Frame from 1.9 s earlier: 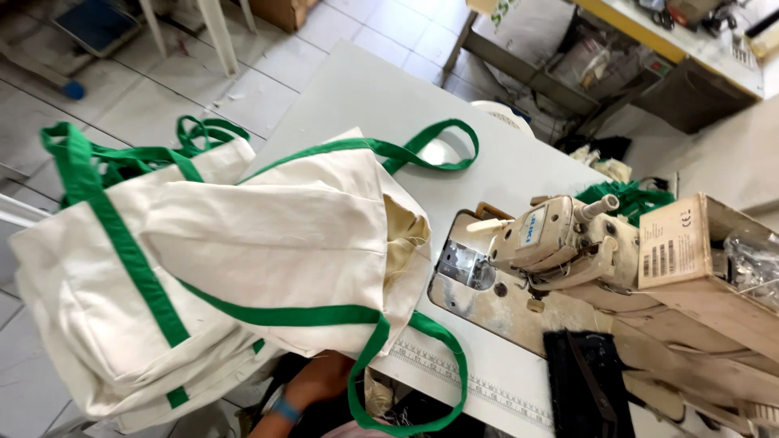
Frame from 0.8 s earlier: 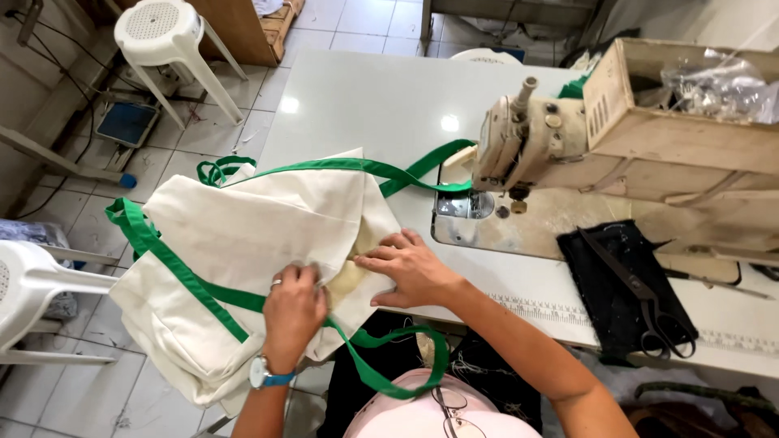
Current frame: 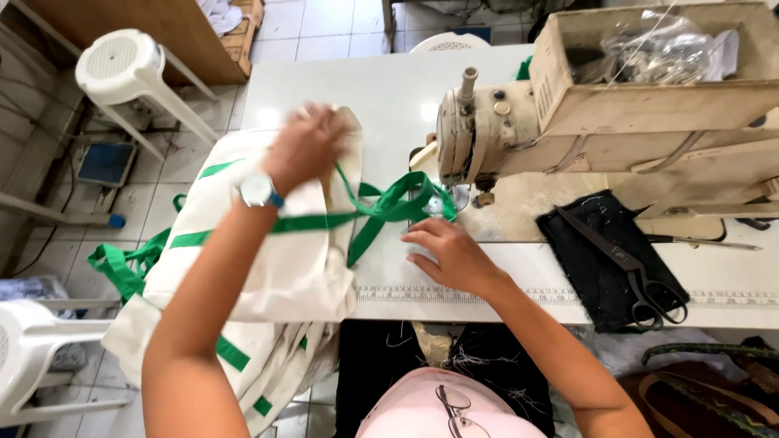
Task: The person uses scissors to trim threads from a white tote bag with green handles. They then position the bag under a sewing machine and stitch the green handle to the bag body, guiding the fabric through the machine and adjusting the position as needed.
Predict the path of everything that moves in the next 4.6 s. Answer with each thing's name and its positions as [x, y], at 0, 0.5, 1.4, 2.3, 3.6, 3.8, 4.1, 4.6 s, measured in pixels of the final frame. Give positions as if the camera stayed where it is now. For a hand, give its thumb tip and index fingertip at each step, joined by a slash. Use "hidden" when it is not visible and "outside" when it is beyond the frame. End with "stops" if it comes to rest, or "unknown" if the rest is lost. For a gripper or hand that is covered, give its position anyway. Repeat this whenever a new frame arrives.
white tote bag with green handles: [268, 231] [270, 248] [330, 289] [343, 278] [346, 273] [347, 275] [350, 271] [348, 257]
left hand: [338, 148]/[345, 135] [346, 227]/[326, 269] [434, 268]/[435, 233] [441, 252]/[429, 227] [437, 243]/[428, 220] [439, 249]/[431, 224] [442, 250]/[432, 224] [454, 271]/[444, 271]
right hand: [409, 258]/[402, 241] [396, 267]/[381, 237] [511, 234]/[508, 233] [487, 207]/[491, 220] [696, 227]/[700, 226] [686, 233]/[685, 235] [666, 240]/[686, 218] [606, 269]/[613, 247]

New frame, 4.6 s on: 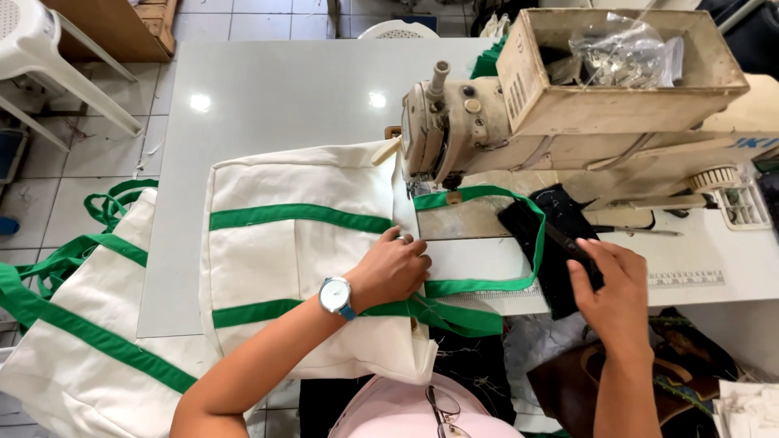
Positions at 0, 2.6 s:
white tote bag with green handles: [312, 259] [255, 287]
left hand: [429, 273]/[418, 273] [373, 315]/[391, 320]
right hand: [575, 266]/[582, 246] [680, 118]/[665, 127]

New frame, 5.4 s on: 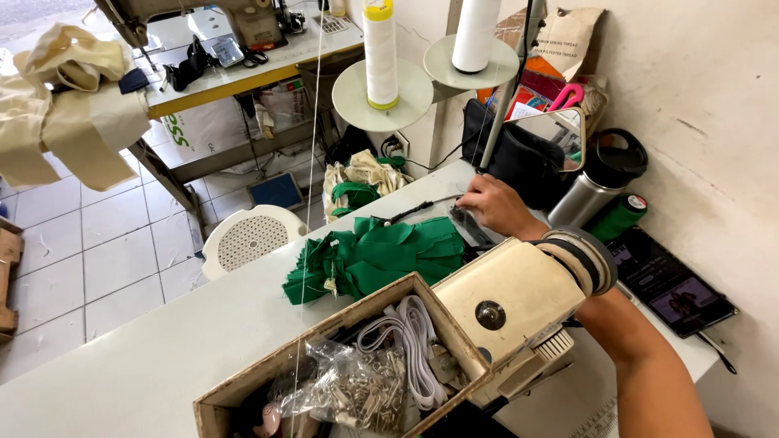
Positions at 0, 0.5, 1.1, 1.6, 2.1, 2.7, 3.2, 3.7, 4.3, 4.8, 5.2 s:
white tote bag with green handles: hidden hidden [169, 427] [162, 419] outside outside outside outside outside outside outside
right hand: [460, 206]/[463, 206] [517, 177]/[510, 179] [531, 250]/[518, 244] [515, 230]/[502, 237] [514, 237]/[512, 248] [531, 225]/[540, 230] unknown

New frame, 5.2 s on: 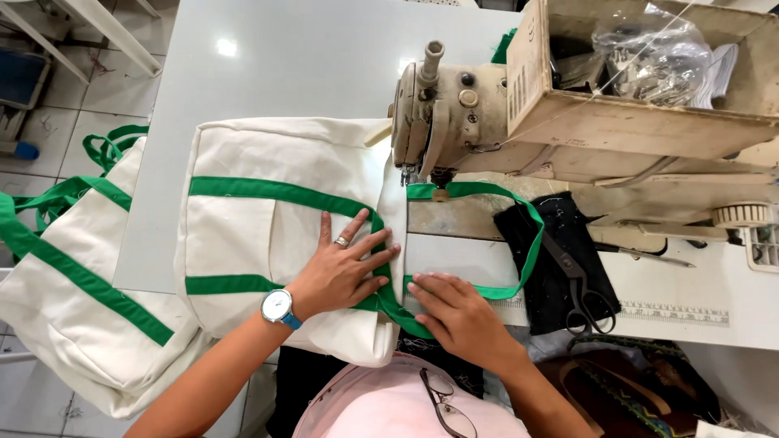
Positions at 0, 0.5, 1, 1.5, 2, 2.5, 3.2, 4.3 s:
white tote bag with green handles: [290, 234] [292, 234] [299, 212] [304, 205] [309, 177] [318, 137] [303, 178] [313, 162]
left hand: [386, 279]/[398, 251] [388, 276]/[400, 249] [391, 265]/[403, 255] [394, 291]/[402, 271] [399, 256]/[409, 243] [405, 222]/[419, 214] [387, 362]/[376, 342] [405, 253]/[427, 230]
right hand: [419, 317]/[412, 286] [423, 316]/[415, 289] [417, 293]/[419, 268] [423, 280]/[426, 259] [435, 246]/[434, 228] [440, 216]/[437, 196] [418, 244]/[407, 222] [407, 283]/[410, 283]

